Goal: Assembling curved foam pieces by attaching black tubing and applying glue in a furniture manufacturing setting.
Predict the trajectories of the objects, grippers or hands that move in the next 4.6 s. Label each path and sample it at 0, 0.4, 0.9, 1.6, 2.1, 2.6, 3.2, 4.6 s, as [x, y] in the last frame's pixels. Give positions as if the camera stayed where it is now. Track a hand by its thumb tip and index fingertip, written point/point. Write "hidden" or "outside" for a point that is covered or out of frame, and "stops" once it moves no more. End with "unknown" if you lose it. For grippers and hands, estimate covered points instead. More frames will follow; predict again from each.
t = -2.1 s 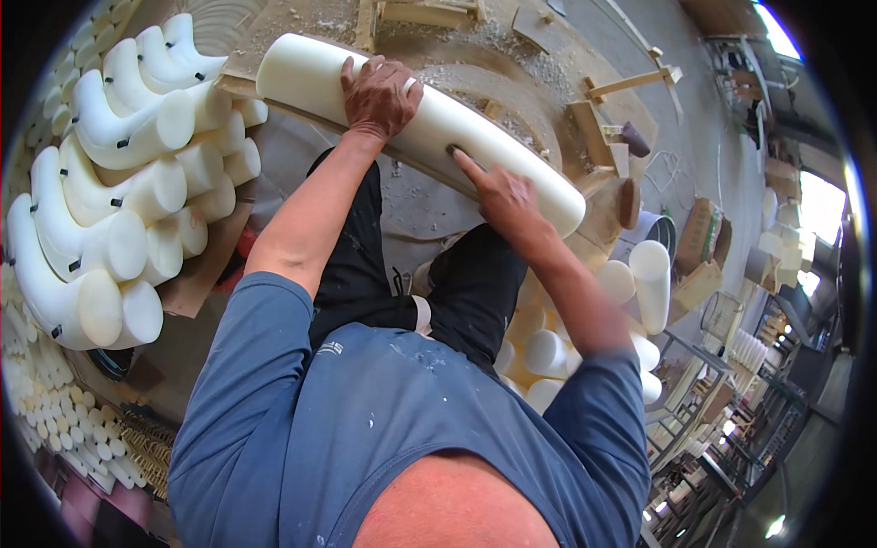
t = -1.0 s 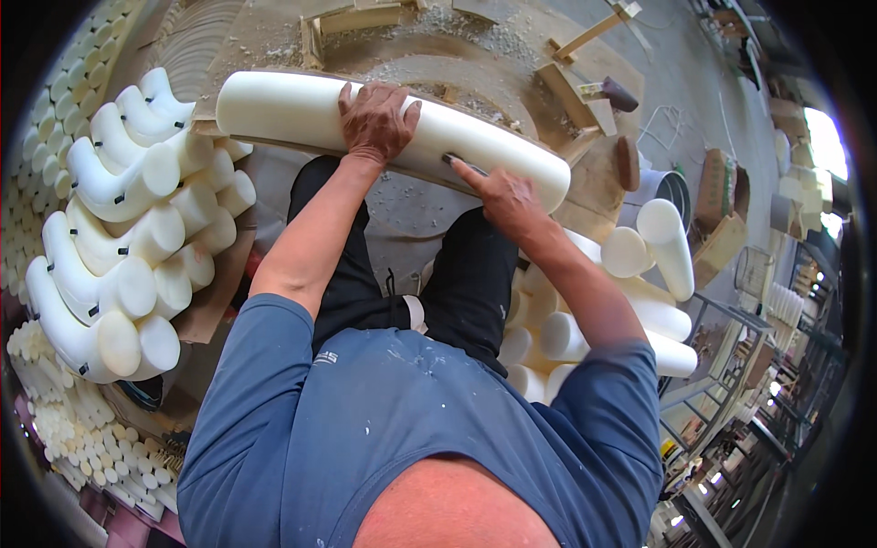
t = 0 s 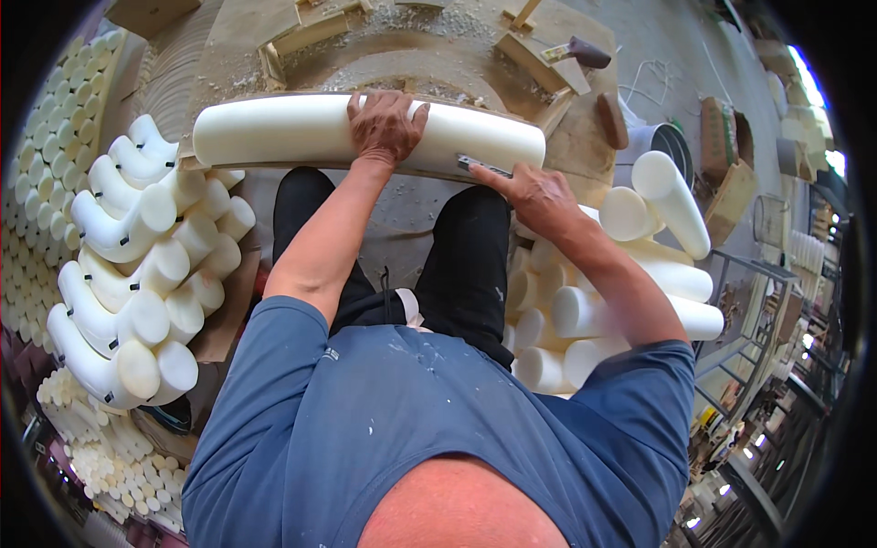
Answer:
white foam cylinder: [370, 132] [372, 133] [379, 133] [383, 131] [385, 131] [389, 130] [373, 129] [403, 55]
metal utility knife: [480, 166] [497, 168] [518, 172] [526, 174] [529, 172] [533, 170] [603, 175] [574, 164]
left hand: [423, 106]/[410, 99] [419, 108]/[407, 99] [421, 107]/[409, 98] [479, 119]/[469, 107] [474, 120]/[465, 110] [476, 119]/[469, 108] [466, 123]/[456, 97] [284, 95]/[265, 54]
right hand: [515, 186]/[473, 165] [529, 190]/[486, 167] [546, 195]/[508, 170] [552, 194]/[517, 173] [552, 195]/[521, 174] [557, 193]/[525, 168] [587, 187]/[602, 172] [548, 134]/[569, 86]

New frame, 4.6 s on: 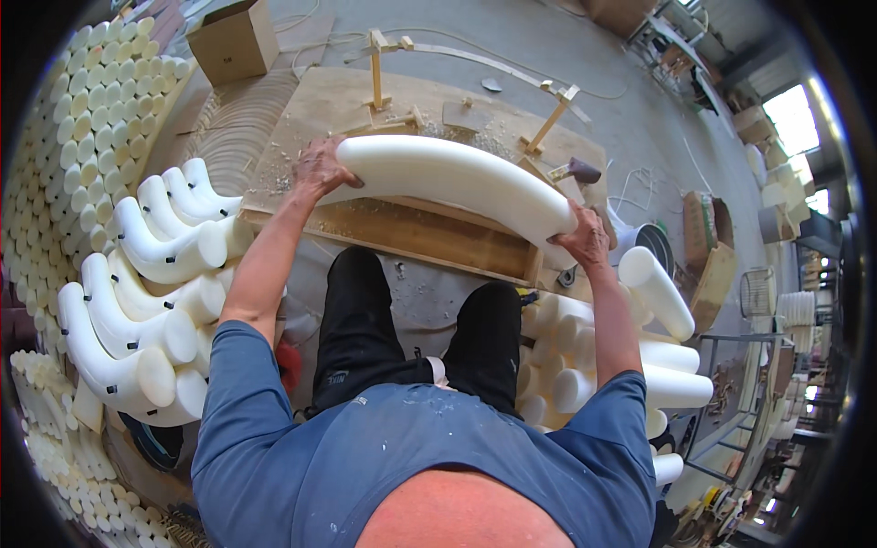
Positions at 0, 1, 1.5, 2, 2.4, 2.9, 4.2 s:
white foam cylinder: [452, 170] [467, 136] [487, 146] [494, 187] stops
left hand: [358, 182]/[348, 143] [395, 162]/[386, 135] [385, 166]/[370, 132] [419, 246]/[415, 218] [438, 268]/[434, 251] [431, 268]/[430, 254] [431, 273]/[422, 259]
right hand: [553, 240]/[569, 201] [540, 213]/[553, 184] [529, 206]/[554, 187] [512, 330]/[519, 325] [447, 408]/[447, 412] [402, 458]/[402, 461] [446, 491]/[449, 490]

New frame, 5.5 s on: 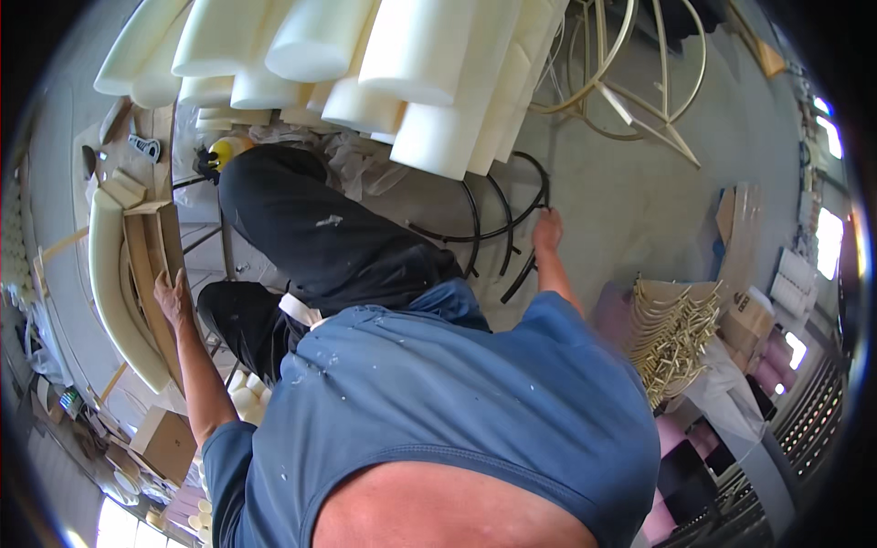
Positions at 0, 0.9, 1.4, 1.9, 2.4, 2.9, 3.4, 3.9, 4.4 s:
curved black tube: [545, 212] [528, 219] [518, 259] [522, 232] [522, 245] [530, 244] [532, 236] [465, 254] [543, 233]
left hand: [185, 264]/[168, 264] [213, 263]/[200, 261] [213, 264]/[202, 262] [213, 270]/[203, 266] [215, 270]/[205, 268] [220, 268]/[211, 265] stops
right hand: [549, 210]/[551, 210] [523, 203]/[518, 210] [506, 246]/[507, 251] [524, 226]/[517, 232] [523, 243]/[524, 254] [514, 247]/[518, 249] [533, 237]/[526, 246] [472, 252]/[479, 262] [524, 231]/[523, 239]

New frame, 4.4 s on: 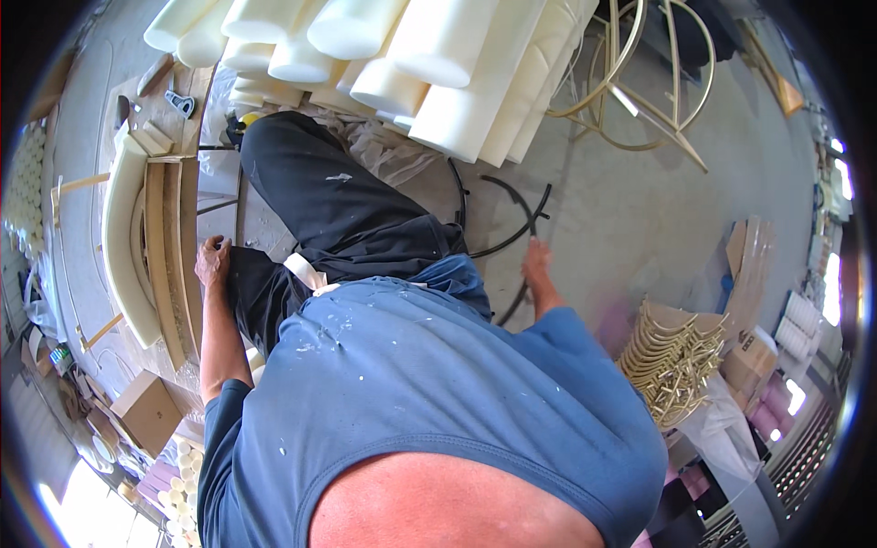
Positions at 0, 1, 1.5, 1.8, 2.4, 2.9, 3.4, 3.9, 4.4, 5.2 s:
curved black tube: [533, 240] [543, 258] [537, 252] [505, 231] [303, 95] [273, 109] [222, 127] [163, 156] [97, 304] [117, 422]
curved black tube: [511, 241] [500, 225] [453, 206] [453, 206] hidden hidden hidden hidden hidden hidden
left hand: [221, 246]/[212, 244] [228, 241]/[220, 239] [219, 251]/[211, 249] [214, 259]/[206, 259] [196, 269]/[187, 271] [206, 236]/[193, 242] [217, 231]/[207, 239] [224, 257]/[215, 263] [180, 267]/[181, 259] [113, 446]/[109, 442]
right hand: [515, 237]/[514, 246] [524, 255]/[528, 257] [529, 240]/[533, 249] [511, 248]/[520, 248] [374, 150]/[382, 146] [309, 134]/[313, 129] [265, 133]/[266, 129] [217, 151]/[218, 146] [118, 286]/[116, 277] [143, 289]/[134, 280]

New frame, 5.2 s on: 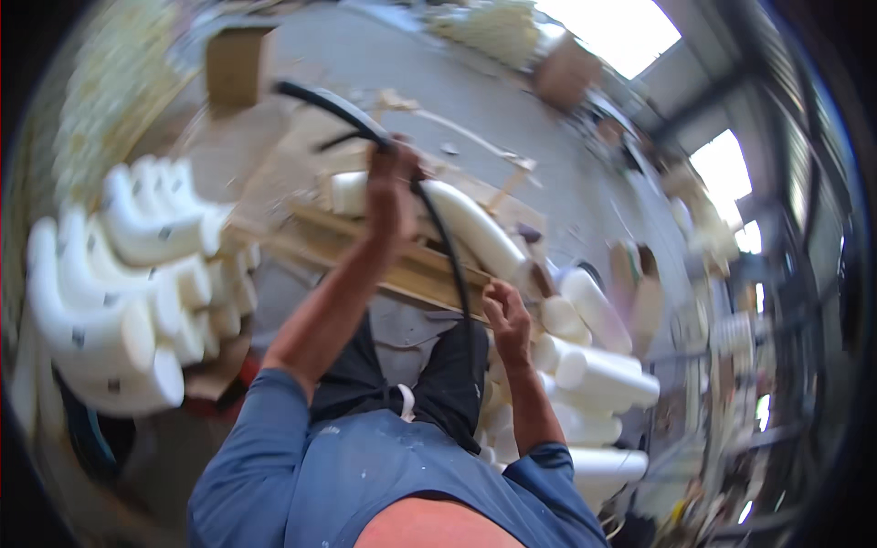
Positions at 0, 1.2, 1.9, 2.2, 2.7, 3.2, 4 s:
curved black tube: [418, 185] [471, 246] [467, 220] [477, 223] [468, 228] [458, 230] [451, 211]
left hand: [401, 148]/[401, 140] [436, 285]/[447, 270] [390, 229]/[379, 196] [390, 220]/[376, 201] [391, 240]/[380, 212] [395, 237]/[382, 212] [393, 227]/[381, 206]
right hand: [488, 300]/[490, 287] [499, 331]/[507, 322] [496, 288]/[496, 284] [506, 280]/[505, 275] [511, 268]/[512, 264] [495, 276]/[496, 272] [492, 237]/[493, 235]

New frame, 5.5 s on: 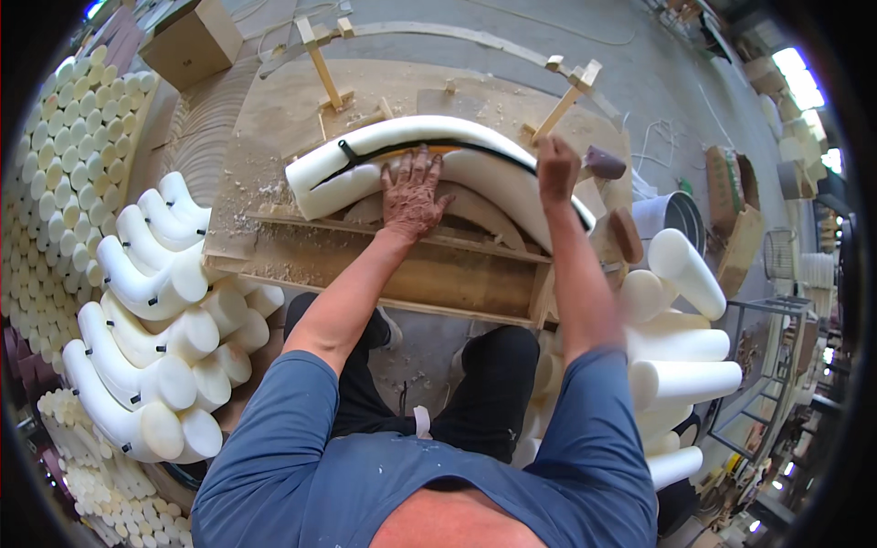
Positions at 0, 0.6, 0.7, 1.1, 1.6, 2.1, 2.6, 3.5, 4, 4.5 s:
white foam cylinder: [441, 153] [447, 155] [448, 154] [444, 151] [444, 156] [453, 157] [442, 152] [419, 149] stops
curved black tube: [463, 145] [464, 157] [464, 157] [457, 157] [464, 163] [471, 164] [460, 153] [450, 153] [463, 151] [452, 151]
left hand: [448, 194]/[434, 152] [448, 191]/[434, 155] [468, 183]/[455, 139] [472, 218]/[469, 172] [509, 159]/[490, 135] [505, 171]/[501, 140] [494, 229]/[499, 193] [504, 222]/[504, 189] [525, 230]/[521, 200] [530, 244]/[530, 208]
right hand: [538, 139]/[533, 145] [531, 146]/[528, 155] [528, 149]/[524, 158] [530, 154]/[526, 161] [529, 168]/[525, 174] [532, 160]/[528, 168] [525, 138]/[520, 148] [526, 167]/[536, 157] [526, 179]/[538, 169] [539, 135]/[539, 156]

